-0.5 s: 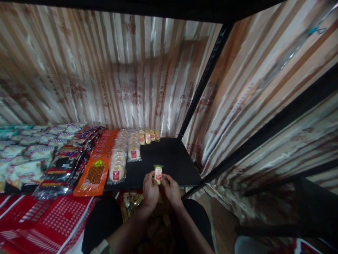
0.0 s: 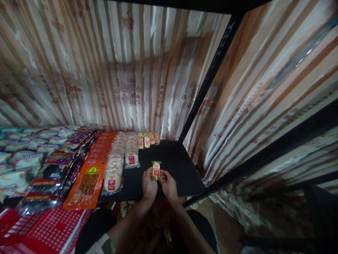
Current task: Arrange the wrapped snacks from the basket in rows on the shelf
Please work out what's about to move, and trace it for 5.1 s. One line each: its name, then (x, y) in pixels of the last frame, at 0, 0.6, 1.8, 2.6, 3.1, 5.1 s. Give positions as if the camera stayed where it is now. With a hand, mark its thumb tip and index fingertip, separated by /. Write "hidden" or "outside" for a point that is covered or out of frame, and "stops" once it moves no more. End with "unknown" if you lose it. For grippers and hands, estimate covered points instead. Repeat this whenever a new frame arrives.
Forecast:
small yellow wrapped snack: (156, 170) (156, 157) (154, 142) stops
left hand: (152, 175)/(153, 169) (153, 162)/(154, 157) (151, 153)/(152, 147) (150, 153)/(152, 146) (152, 154)/(153, 148) (135, 240)/(137, 237)
right hand: (159, 176)/(158, 172) (158, 161)/(159, 157) (157, 146)/(158, 142) (156, 147)/(155, 142) (157, 149)/(156, 144) (138, 239)/(132, 236)

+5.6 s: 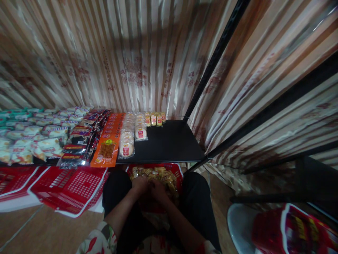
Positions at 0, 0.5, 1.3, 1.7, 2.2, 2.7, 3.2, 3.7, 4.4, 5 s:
small yellow wrapped snack: hidden (150, 181) (157, 169) (160, 162) (165, 154) (168, 147) (169, 139) (170, 132) (169, 123) (167, 120)
left hand: (147, 182)/(147, 178) (147, 176)/(147, 171) (154, 168)/(156, 164) (158, 161)/(158, 157) (162, 155)/(162, 152) (165, 150)/(165, 145) (167, 142)/(166, 136) (167, 135)/(168, 130) (167, 131)/(169, 126) (166, 128)/(167, 123)
right hand: (150, 184)/(146, 183) (154, 182)/(150, 176) (160, 174)/(160, 168) (164, 166)/(162, 161) (168, 159)/(167, 153) (171, 152)/(170, 146) (171, 142)/(171, 137) (171, 136)/(172, 130) (171, 128)/(171, 125) (171, 125)/(169, 123)

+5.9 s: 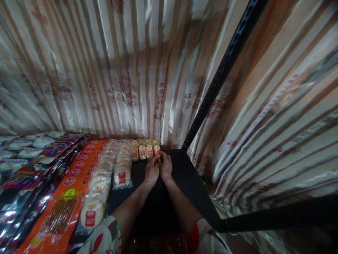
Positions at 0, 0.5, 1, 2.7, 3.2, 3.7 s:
left hand: (156, 164)/(160, 158) (156, 166)/(159, 160) (159, 181)/(161, 178) outside outside outside
right hand: (160, 160)/(160, 153) (161, 162)/(159, 158) (161, 184)/(157, 175) unknown

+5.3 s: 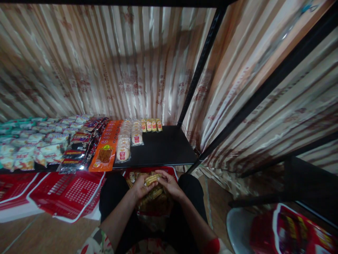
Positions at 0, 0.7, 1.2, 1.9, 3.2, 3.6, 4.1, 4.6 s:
small yellow wrapped snack: (152, 180) (157, 177) (161, 174) (159, 157) (167, 137) (164, 133) (150, 129) (146, 128)
left hand: (150, 175)/(155, 175) (154, 168)/(159, 173) (161, 173)/(162, 173) (160, 160)/(160, 158) (165, 141)/(166, 139) (162, 138)/(162, 136) (151, 136)/(150, 132) (149, 135)/(149, 132)
right hand: (158, 179)/(155, 172) (161, 170)/(159, 164) (160, 166)/(159, 162) (161, 162)/(160, 160) (169, 140)/(169, 139) (165, 137)/(165, 136) (152, 133)/(151, 133) (149, 131)/(147, 132)

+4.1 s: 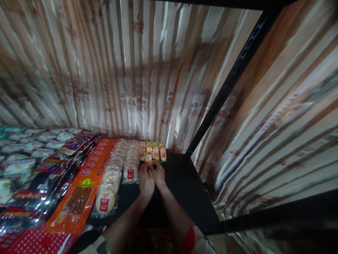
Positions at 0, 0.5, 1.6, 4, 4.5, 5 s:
small yellow wrapped snack: (148, 160) (143, 158) stops
right hand: (151, 166)/(150, 165) (147, 162)/(145, 162) (146, 164)/(145, 162) outside outside unknown

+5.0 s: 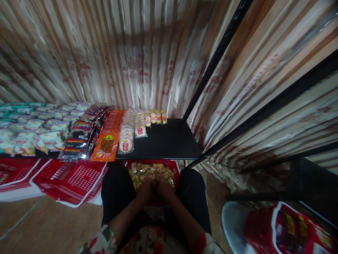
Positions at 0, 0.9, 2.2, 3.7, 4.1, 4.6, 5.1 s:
small yellow wrapped snack: hidden (151, 177) (155, 169) (159, 140) (159, 134) (158, 127) (157, 123)
left hand: (151, 184)/(153, 184) (146, 175)/(147, 175) (150, 164)/(152, 165) (155, 144)/(157, 141) (156, 140)/(157, 137) (157, 133)/(158, 131) (156, 131)/(156, 127)

